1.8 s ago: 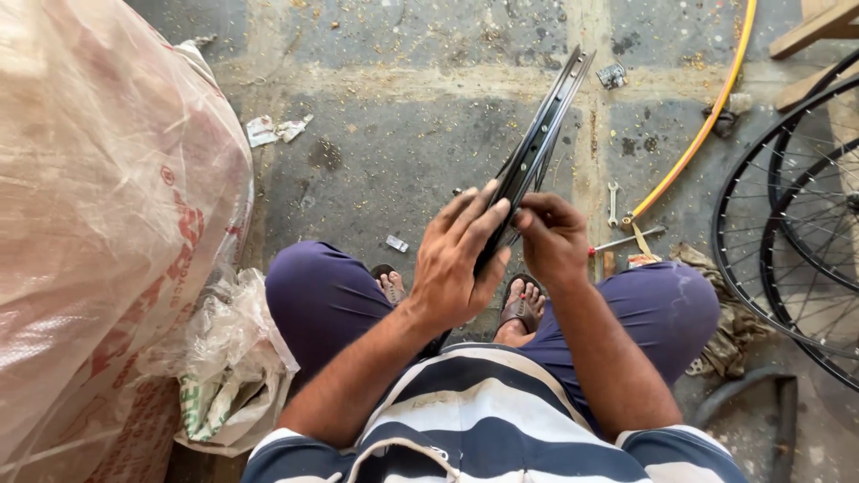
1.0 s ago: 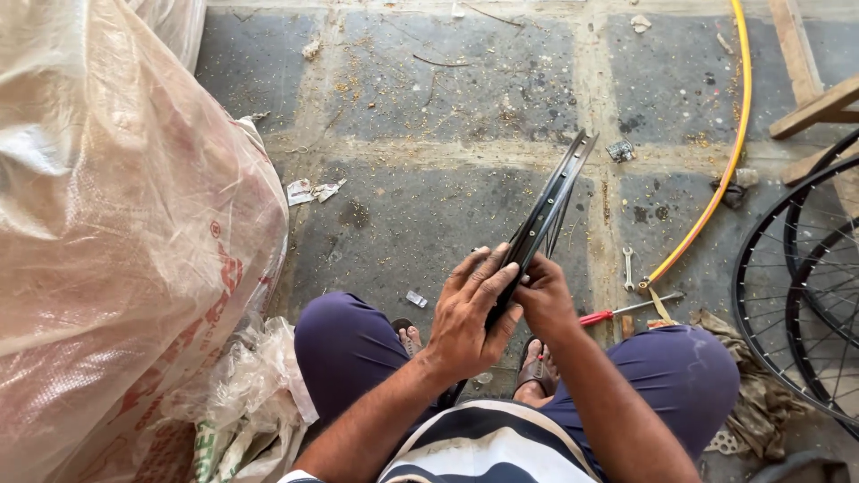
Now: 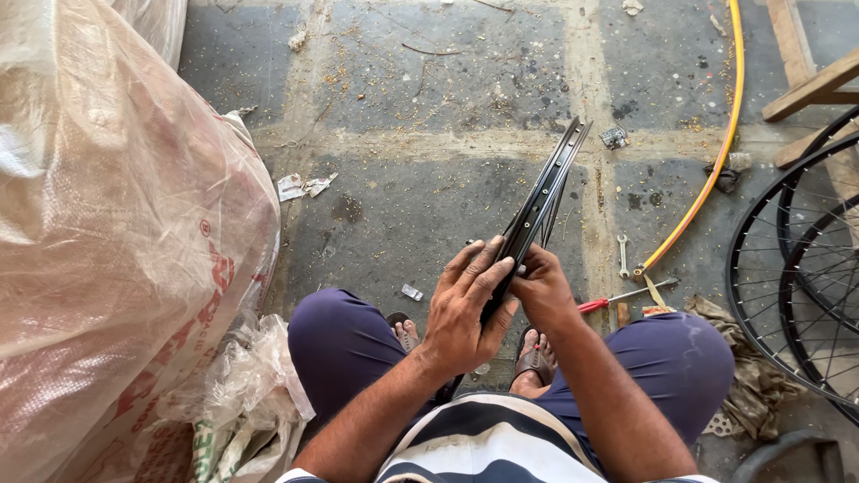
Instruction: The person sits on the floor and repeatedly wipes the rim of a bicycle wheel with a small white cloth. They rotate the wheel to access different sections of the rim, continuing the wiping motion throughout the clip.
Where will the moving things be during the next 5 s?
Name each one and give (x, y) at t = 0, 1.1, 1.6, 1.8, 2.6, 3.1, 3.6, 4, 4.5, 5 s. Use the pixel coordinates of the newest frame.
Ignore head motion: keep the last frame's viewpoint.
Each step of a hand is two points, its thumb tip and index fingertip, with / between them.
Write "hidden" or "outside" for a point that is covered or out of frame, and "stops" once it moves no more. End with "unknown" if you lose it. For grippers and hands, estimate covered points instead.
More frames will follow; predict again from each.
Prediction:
left hand: (510, 300)/(505, 256) (512, 308)/(475, 243) (521, 330)/(477, 239) (485, 270)/(507, 246) (507, 264)/(532, 254) (507, 265)/(530, 258) (508, 263)/(530, 263) (513, 260)/(535, 269) (505, 275)/(530, 265) (503, 268)/(527, 280)
right hand: (497, 275)/(496, 254) (512, 269)/(510, 254) (514, 287)/(498, 259) (511, 268)/(522, 258) (511, 272)/(516, 245) (509, 271)/(519, 252) (518, 264)/(532, 258) (527, 294)/(508, 252) (517, 280)/(527, 271) (516, 274)/(538, 270)

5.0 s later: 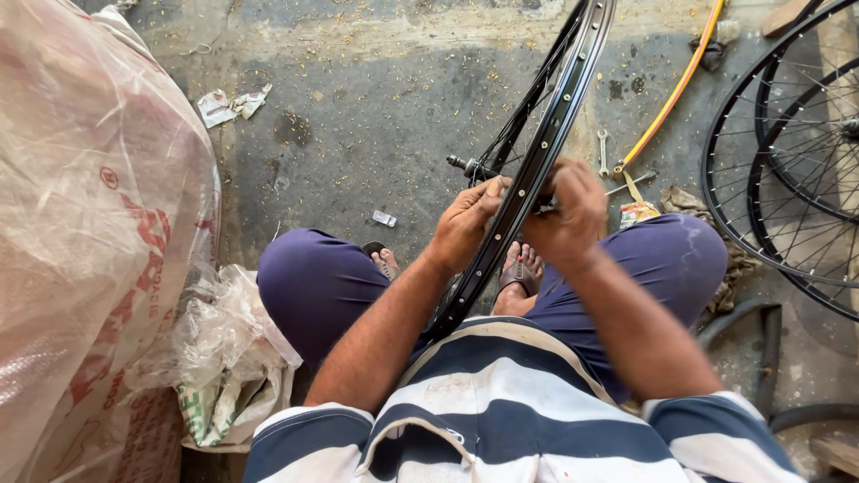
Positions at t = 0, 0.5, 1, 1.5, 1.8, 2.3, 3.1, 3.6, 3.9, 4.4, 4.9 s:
black spoked bicycle wheel: (517, 172) (521, 167) (522, 167) (530, 165) (533, 164) (526, 160) (518, 162) (527, 167) (524, 166) (515, 157) (520, 165)
left hand: (497, 183)/(524, 194) (509, 185)/(535, 188) (501, 191)/(526, 181) (518, 220)/(507, 177) (540, 227)/(519, 196) (529, 233)/(498, 173) (520, 232)/(471, 166) (534, 245)/(481, 175) (537, 242)/(486, 173) (534, 225)/(522, 171) (531, 227)/(499, 171)
right hand: (512, 189)/(539, 182) (522, 217)/(508, 175) (519, 198)/(536, 187) (528, 207)/(533, 190) (526, 207)/(529, 191) (528, 195)/(538, 179) (513, 202)/(507, 156) (519, 191)/(530, 183) (541, 176)/(519, 159) (518, 168)/(545, 171) (531, 175)/(518, 160)

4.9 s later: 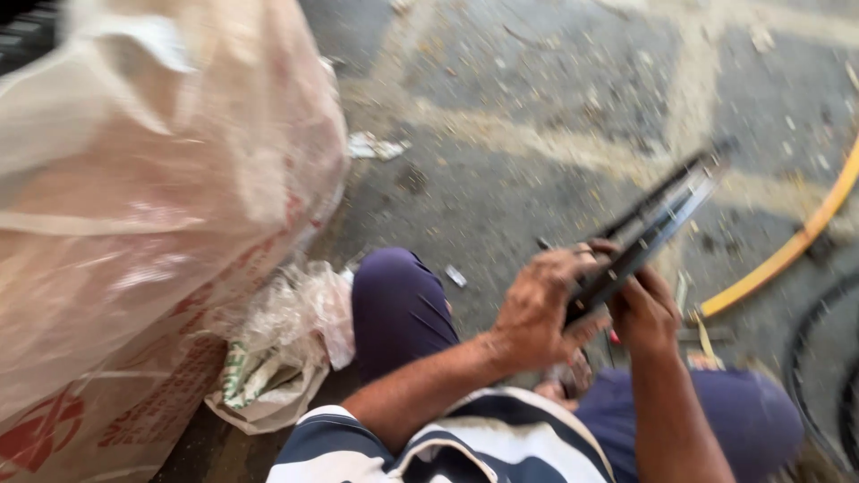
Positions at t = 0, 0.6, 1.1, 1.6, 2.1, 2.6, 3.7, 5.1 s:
left hand: (603, 318)/(591, 260) (599, 329)/(590, 270) (599, 328)/(588, 282) (599, 333)/(583, 270) (596, 334)/(578, 269) (594, 331)/(575, 267) (540, 361)/(535, 329) (603, 338)/(572, 253)
right hand: (612, 282)/(605, 264) (596, 297)/(607, 289) (627, 301)/(618, 286) (623, 292)/(610, 280) (611, 301)/(595, 277) (577, 291)/(604, 279) (608, 282)/(598, 274) (609, 311)/(612, 274)

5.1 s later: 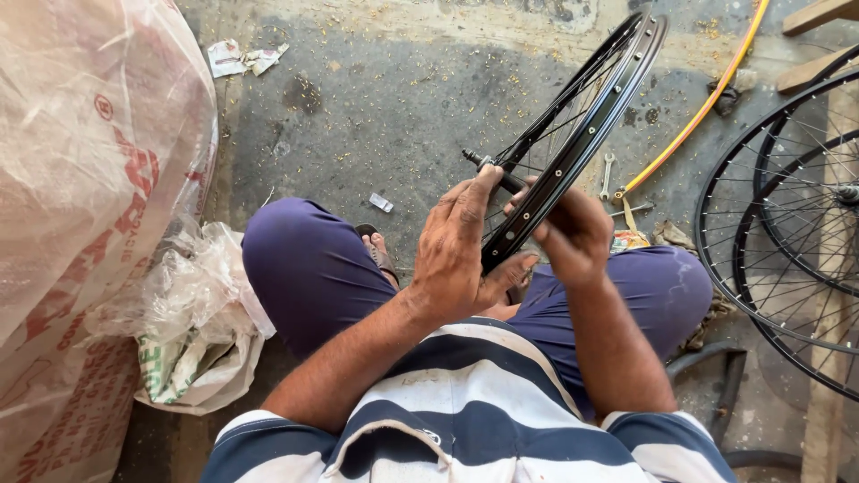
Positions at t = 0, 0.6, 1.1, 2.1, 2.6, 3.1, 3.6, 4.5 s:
left hand: (532, 261)/(487, 171) (542, 264)/(498, 162) (532, 254)/(476, 155) (532, 258)/(479, 161) (534, 262)/(478, 164) (529, 259)/(475, 163) (507, 275)/(497, 213) (528, 265)/(506, 178)
right hand: (536, 224)/(535, 182) (526, 212)/(547, 197) (501, 189)/(542, 178) (498, 206)/(519, 174) (523, 227)/(536, 212) (514, 226)/(532, 178) (542, 189)/(564, 166) (531, 214)/(547, 199)

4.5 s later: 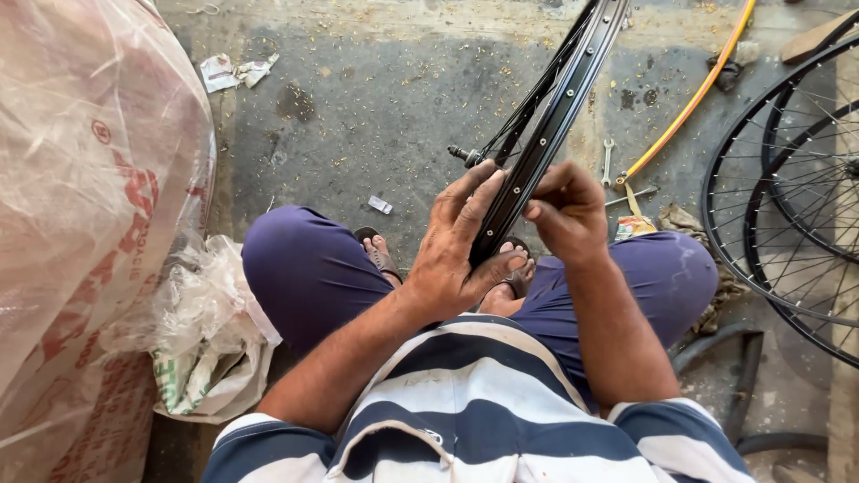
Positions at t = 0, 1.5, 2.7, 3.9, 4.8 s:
black spoked bicycle wheel: (523, 164) (515, 160) (503, 157) (496, 164) (519, 166)
left hand: (518, 260)/(490, 173) (512, 266)/(456, 173) (510, 230)/(462, 127) (486, 259)/(448, 173) (503, 268)/(461, 179)
right hand: (522, 208)/(537, 191) (471, 211)/(473, 176) (514, 217)/(514, 190) (496, 174)/(522, 177) (503, 170)/(540, 190)

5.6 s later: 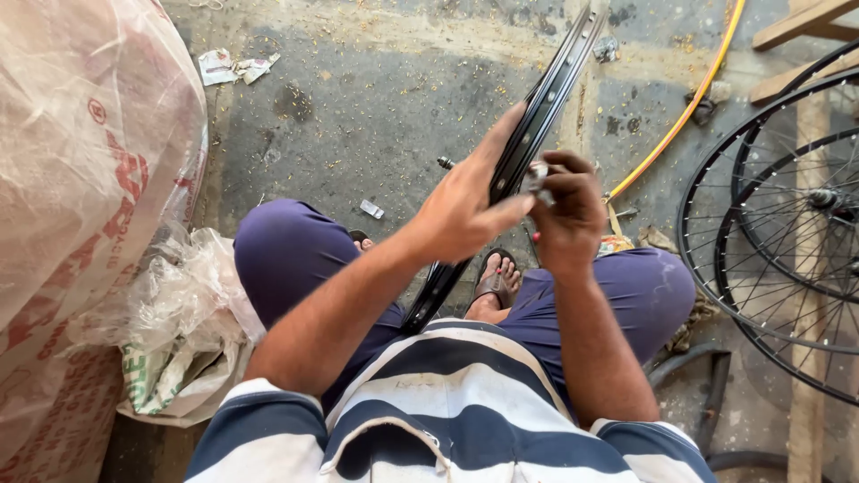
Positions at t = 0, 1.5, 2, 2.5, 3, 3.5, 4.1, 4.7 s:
black spoked bicycle wheel: (507, 174) (524, 171) (530, 173) (539, 177) (528, 169) (510, 176) (509, 173) (518, 177)
small metal spoke key: (538, 181) hidden (504, 190) hidden hidden hidden hidden hidden
left hand: (523, 203)/(514, 100) (522, 256)/(492, 165) (522, 264)/(487, 168) (526, 273)/(493, 176) (559, 189)/(542, 78) (508, 232)/(506, 137) (514, 233)/(491, 137) (526, 239)/(495, 143)
right hand: (529, 194)/(546, 182) (512, 195)/(539, 163) (500, 199)/(495, 176) (537, 224)/(514, 190) (530, 181)/(528, 172) (528, 174)/(532, 151) (517, 190)/(531, 172) (510, 195)/(502, 159)

